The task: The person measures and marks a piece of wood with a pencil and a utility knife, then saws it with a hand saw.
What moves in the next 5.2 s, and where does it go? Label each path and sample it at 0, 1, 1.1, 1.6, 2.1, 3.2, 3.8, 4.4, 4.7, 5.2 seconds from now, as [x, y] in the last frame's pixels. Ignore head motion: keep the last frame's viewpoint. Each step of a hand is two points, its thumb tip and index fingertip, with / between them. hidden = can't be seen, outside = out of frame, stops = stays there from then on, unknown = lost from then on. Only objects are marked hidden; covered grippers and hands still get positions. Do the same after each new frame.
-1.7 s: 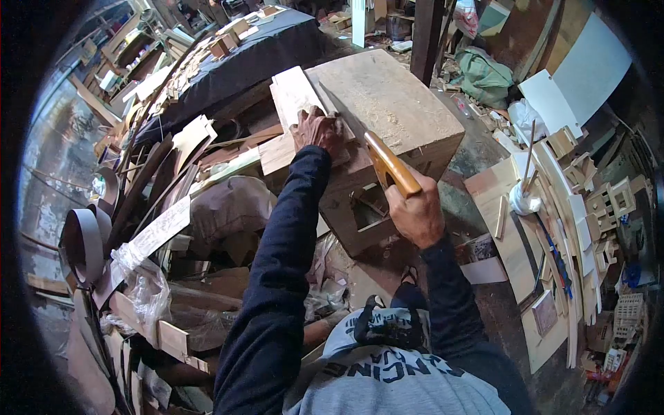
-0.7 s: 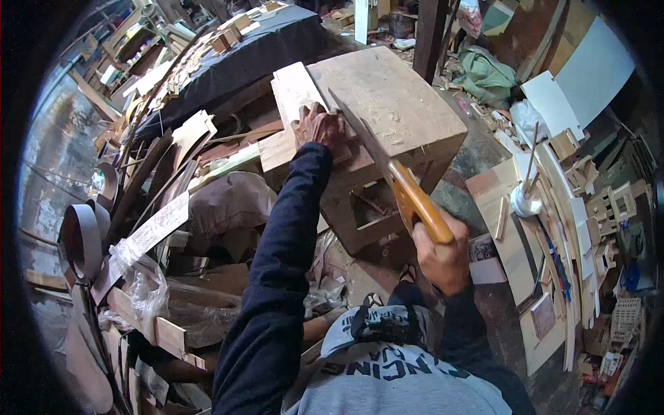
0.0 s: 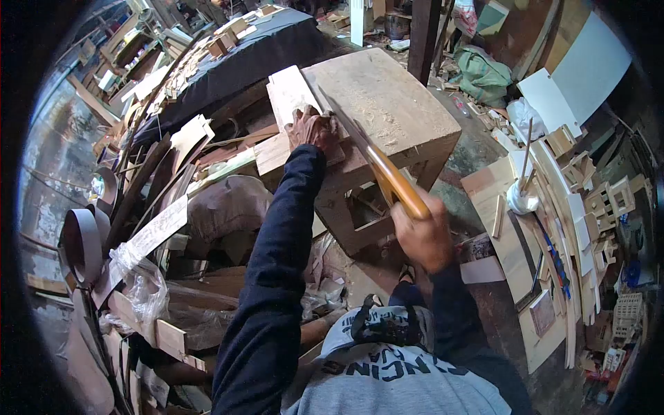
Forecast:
hand saw with orange wooden handle: [377, 159] [377, 157] [371, 146] [364, 145] [383, 155] [376, 155] [383, 172] [358, 141] [381, 170] [363, 147]
left hand: [332, 122]/[325, 121] [335, 123]/[329, 122] [335, 123]/[328, 121] [331, 123]/[324, 116] [327, 119]/[315, 114] [326, 121]/[316, 112] stops
right hand: [401, 208]/[398, 187] [400, 205]/[398, 182] [389, 188]/[389, 169] [381, 183]/[382, 162] [402, 202]/[406, 172] [397, 203]/[395, 174] [404, 224]/[406, 187] [374, 182]/[375, 160] [401, 222]/[400, 194] [382, 190]/[380, 168]

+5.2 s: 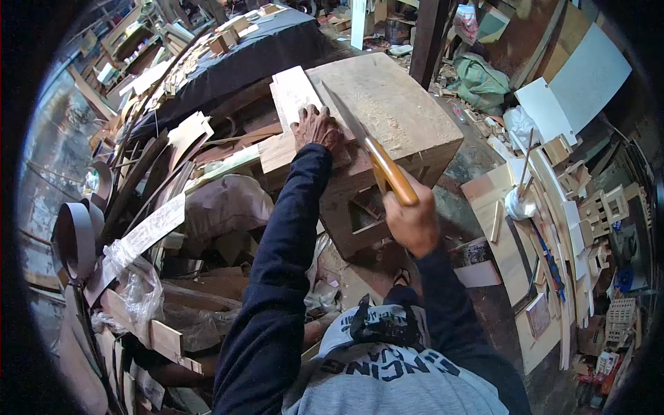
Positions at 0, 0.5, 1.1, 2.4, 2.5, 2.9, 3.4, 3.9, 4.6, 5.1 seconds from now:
hand saw with orange wooden handle: [375, 150] [384, 143] [402, 158] [396, 161] [398, 162] [419, 191] [386, 156] [391, 149] [404, 175] [386, 153]
left hand: [332, 126]/[325, 112] [333, 123]/[325, 112] [338, 131]/[332, 114] [344, 139]/[338, 120] stops
right hand: [392, 193]/[390, 172] [392, 177]/[401, 157] [417, 197]/[419, 178] [415, 212]/[422, 185] [415, 211]/[422, 186] [436, 248]/[444, 214] [396, 192]/[401, 173] [401, 183]/[404, 168] [416, 214]/[420, 204] [393, 186]/[396, 168]

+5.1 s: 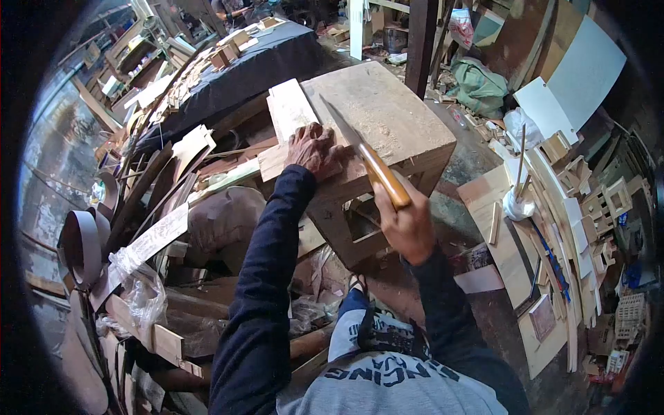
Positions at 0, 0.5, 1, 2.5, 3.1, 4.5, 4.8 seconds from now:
hand saw with orange wooden handle: [369, 158] [371, 161] [388, 187] [375, 172] [359, 148] [361, 147] [391, 181]
right hand: [378, 189]/[381, 172] [382, 196]/[387, 183] [402, 224]/[406, 210] [387, 212]/[394, 192] [369, 179]/[374, 165] [374, 178]/[378, 168] [409, 222]/[412, 204]

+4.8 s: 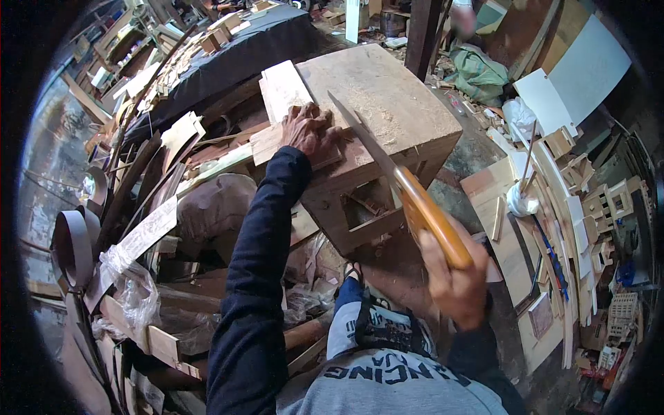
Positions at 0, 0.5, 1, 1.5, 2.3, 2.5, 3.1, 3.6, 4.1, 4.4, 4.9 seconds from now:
hand saw with orange wooden handle: [403, 181] [377, 149] [366, 132] [372, 145] [371, 141] [404, 188] [365, 135] [385, 151] [401, 179] [380, 147] [372, 144]
right hand: [422, 229]/[424, 207] [391, 189]/[395, 177] [375, 166]/[379, 160] [385, 178]/[389, 174] [381, 173]/[383, 162] [418, 234]/[424, 207] [377, 173]/[383, 162] [397, 185]/[402, 168] [420, 227]/[423, 204] [395, 188]/[398, 168] [382, 182]/[392, 159]

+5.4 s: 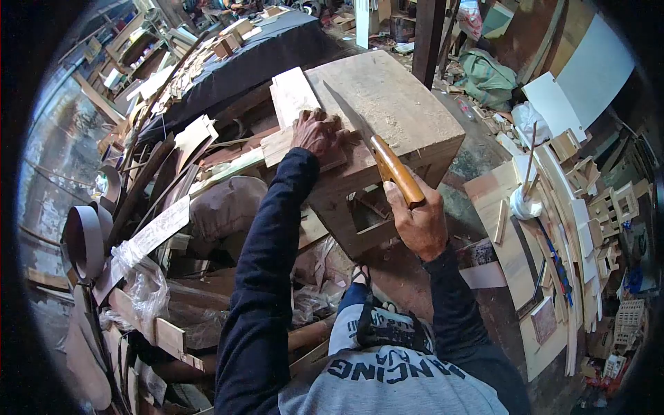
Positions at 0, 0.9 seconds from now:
hand saw with orange wooden handle: [381, 150] [391, 161]
right hand: [390, 184]/[396, 168] [404, 199]/[405, 188]

